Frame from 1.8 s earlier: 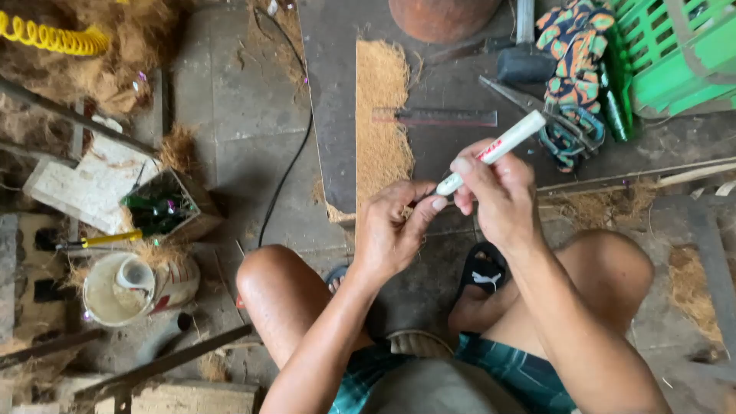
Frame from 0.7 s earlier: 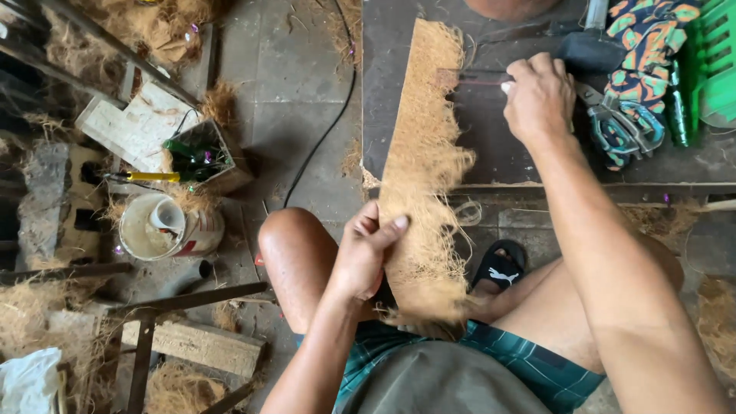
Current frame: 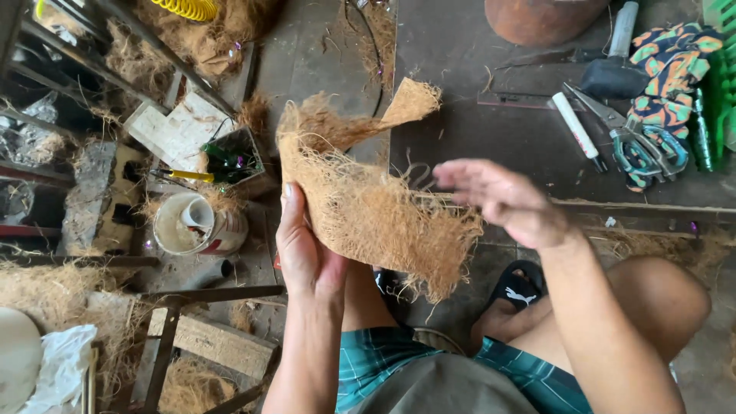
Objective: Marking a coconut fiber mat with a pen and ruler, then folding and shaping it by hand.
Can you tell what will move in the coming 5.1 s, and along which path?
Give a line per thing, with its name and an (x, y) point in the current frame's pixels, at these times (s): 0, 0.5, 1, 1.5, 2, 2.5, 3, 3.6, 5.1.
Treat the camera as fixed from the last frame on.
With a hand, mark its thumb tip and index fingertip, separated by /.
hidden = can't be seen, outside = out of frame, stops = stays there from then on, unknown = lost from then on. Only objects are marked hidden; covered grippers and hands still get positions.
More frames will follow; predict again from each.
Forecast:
white marker pen: (577, 129) (577, 129) (577, 129) (585, 115) (590, 106) (593, 100) (689, 79) (689, 79) hidden
coconut fiber mat strip: (345, 195) (329, 173) (291, 209) (399, 145) (426, 166) (435, 169) (440, 162) (444, 168) (435, 183)
clear plastic ruler: (527, 101) (527, 101) (527, 101) (524, 111) (518, 100) (534, 105) (534, 105) (534, 112) (458, 159)
left hand: (295, 181)/(298, 163) (298, 189)/(290, 178) (221, 229)/(221, 182) (368, 154)/(358, 156) (387, 171)/(378, 184) (390, 184)/(373, 175) (403, 165)/(376, 153) (403, 179)/(390, 170) (400, 186)/(380, 202)
right hand: (486, 201)/(441, 167) (503, 171)/(508, 149) (507, 144)/(511, 121) (541, 117)/(540, 101) (538, 113)/(532, 100) (602, 126)/(597, 104) (585, 120)/(569, 105) (581, 136)/(574, 128) (523, 164)/(521, 171)

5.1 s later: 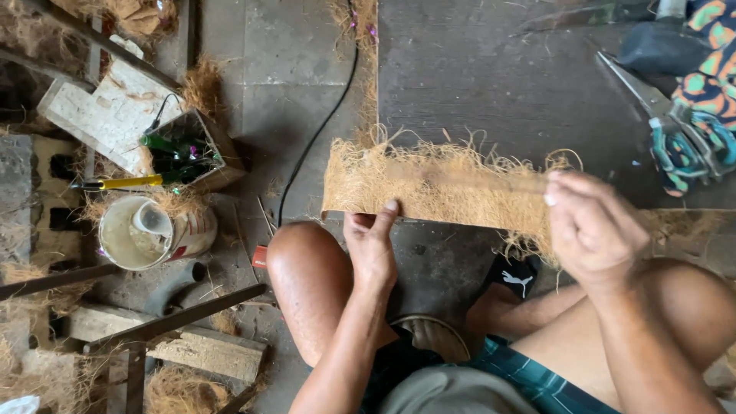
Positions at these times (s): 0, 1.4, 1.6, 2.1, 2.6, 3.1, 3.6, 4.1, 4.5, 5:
coconut fiber mat strip: (435, 193) (444, 177) (446, 170) (443, 173) (446, 173) (454, 172) stops
left hand: (393, 203)/(369, 224) (444, 250)/(434, 236) (473, 229)/(456, 182) (471, 226)/(449, 180) (472, 226)/(448, 179) (475, 225)/(450, 176) (473, 222)/(451, 177) (475, 221)/(452, 176) (475, 221)/(452, 174) (472, 203)/(455, 167)
right hand: (556, 186)/(552, 197) (544, 180)/(532, 171) (537, 181)/(529, 172) (538, 175)/(534, 170) (537, 174)/(533, 170) (538, 177)/(547, 166) (542, 174)/(546, 169) (543, 172)/(546, 168) (543, 170)/(546, 166) (487, 163)/(491, 119)

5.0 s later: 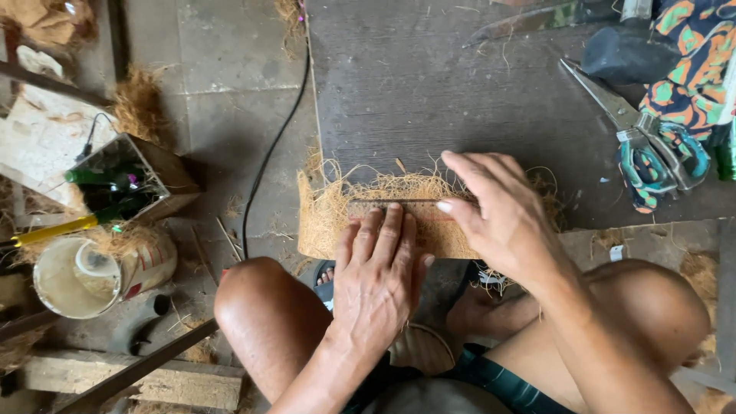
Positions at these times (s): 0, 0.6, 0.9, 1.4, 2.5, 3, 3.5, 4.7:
coconut fiber mat strip: (414, 221) (413, 228) (413, 231) (403, 234) (425, 234) stops
clear plastic ruler: (425, 210) hidden hidden hidden (469, 209) (464, 206) (459, 208) (440, 208)
left hand: (430, 253)/(409, 212) (423, 263)/(407, 222) (412, 258)/(403, 219) (368, 216)/(367, 200) (390, 242)/(409, 221) (399, 247)/(414, 219) (401, 240)/(423, 214) (400, 243)/(419, 223)
right hand: (445, 202)/(446, 151) (437, 211)/(419, 213) (435, 223)/(418, 221) (434, 222)/(416, 220) (526, 197)/(509, 162) (496, 207)/(485, 188) (496, 207)/(477, 203) (466, 221)/(448, 211)

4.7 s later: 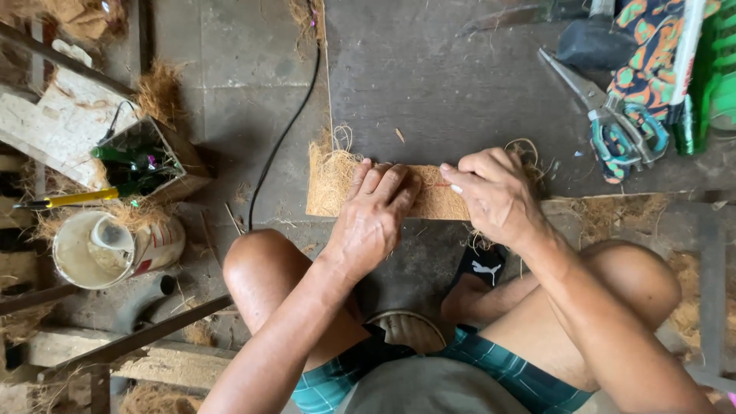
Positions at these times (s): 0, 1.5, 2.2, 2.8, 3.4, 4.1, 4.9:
coconut fiber mat strip: (423, 192) (414, 197) (407, 198) (395, 194) (383, 195) (377, 199) (394, 198)
clear plastic ruler: (437, 179) (487, 97) stops
left hand: (401, 198)/(418, 184) (392, 191)/(394, 172) (391, 199)/(390, 177) (342, 167)/(353, 153) (334, 167)/(337, 155) (341, 173)/(356, 164) (363, 197)/(353, 179)
right hand: (460, 185)/(444, 176) (475, 171)/(461, 144) (431, 196)/(411, 184) (433, 193)/(412, 185) (411, 187)/(407, 163) (396, 169)/(380, 175) (428, 178)/(409, 167)

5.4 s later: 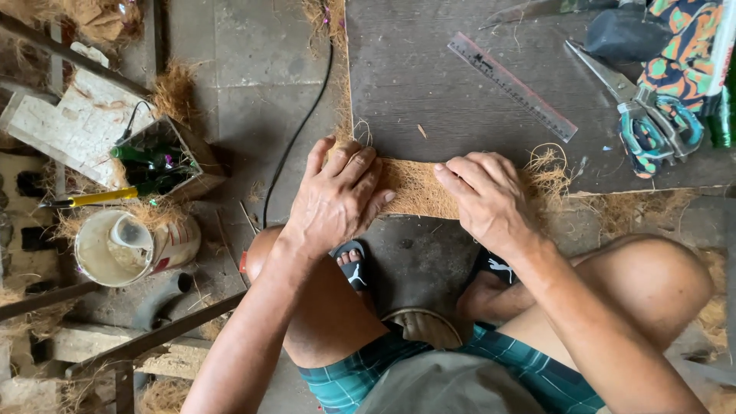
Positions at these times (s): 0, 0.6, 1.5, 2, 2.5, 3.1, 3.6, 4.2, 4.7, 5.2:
coconut fiber mat strip: (425, 189) (444, 190) (446, 190) (444, 192) (446, 192) (448, 194) (449, 192) (457, 191) stops
left hand: (393, 192)/(379, 165) (444, 227)/(435, 166) (454, 227)/(443, 167) (452, 227)/(436, 163) (452, 227)/(438, 164) (462, 228)/(448, 159) (468, 231)/(449, 164) (472, 233)/(458, 166) stops
right hand: (456, 183)/(438, 171) (468, 180)/(454, 162) (469, 176)/(455, 156) (467, 185)/(454, 173) (491, 175)/(489, 141) (462, 180)/(454, 171) (490, 173)/(484, 154) (493, 205)/(489, 177) (485, 229)/(492, 182) (522, 179)/(514, 158)

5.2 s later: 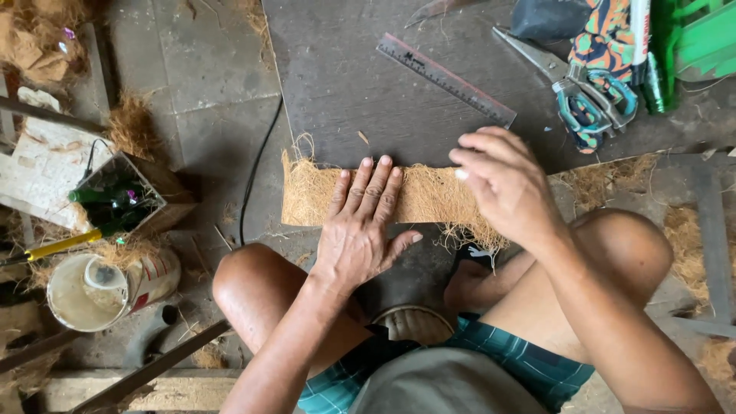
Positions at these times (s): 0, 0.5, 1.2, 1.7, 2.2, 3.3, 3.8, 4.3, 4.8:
coconut fiber mat strip: (405, 195) (417, 201) (409, 261) (418, 293) (421, 302) (439, 280) (412, 280) (424, 278) (436, 285)
left hand: (424, 237)/(401, 171) (394, 174)/(397, 172) (387, 247)/(398, 238) (411, 280)/(411, 267) (415, 280)/(423, 268) (404, 270)/(413, 258) (383, 226)/(396, 229) (436, 245)/(435, 248) (447, 267)/(442, 255)
right hand: (465, 174)/(455, 154) (464, 181)/(464, 183) (420, 220)/(413, 213) (424, 246)/(421, 251) (439, 261)/(427, 253) (442, 227)/(435, 231) (443, 247)/(447, 259) (465, 249)/(451, 249) (461, 244)/(451, 246)

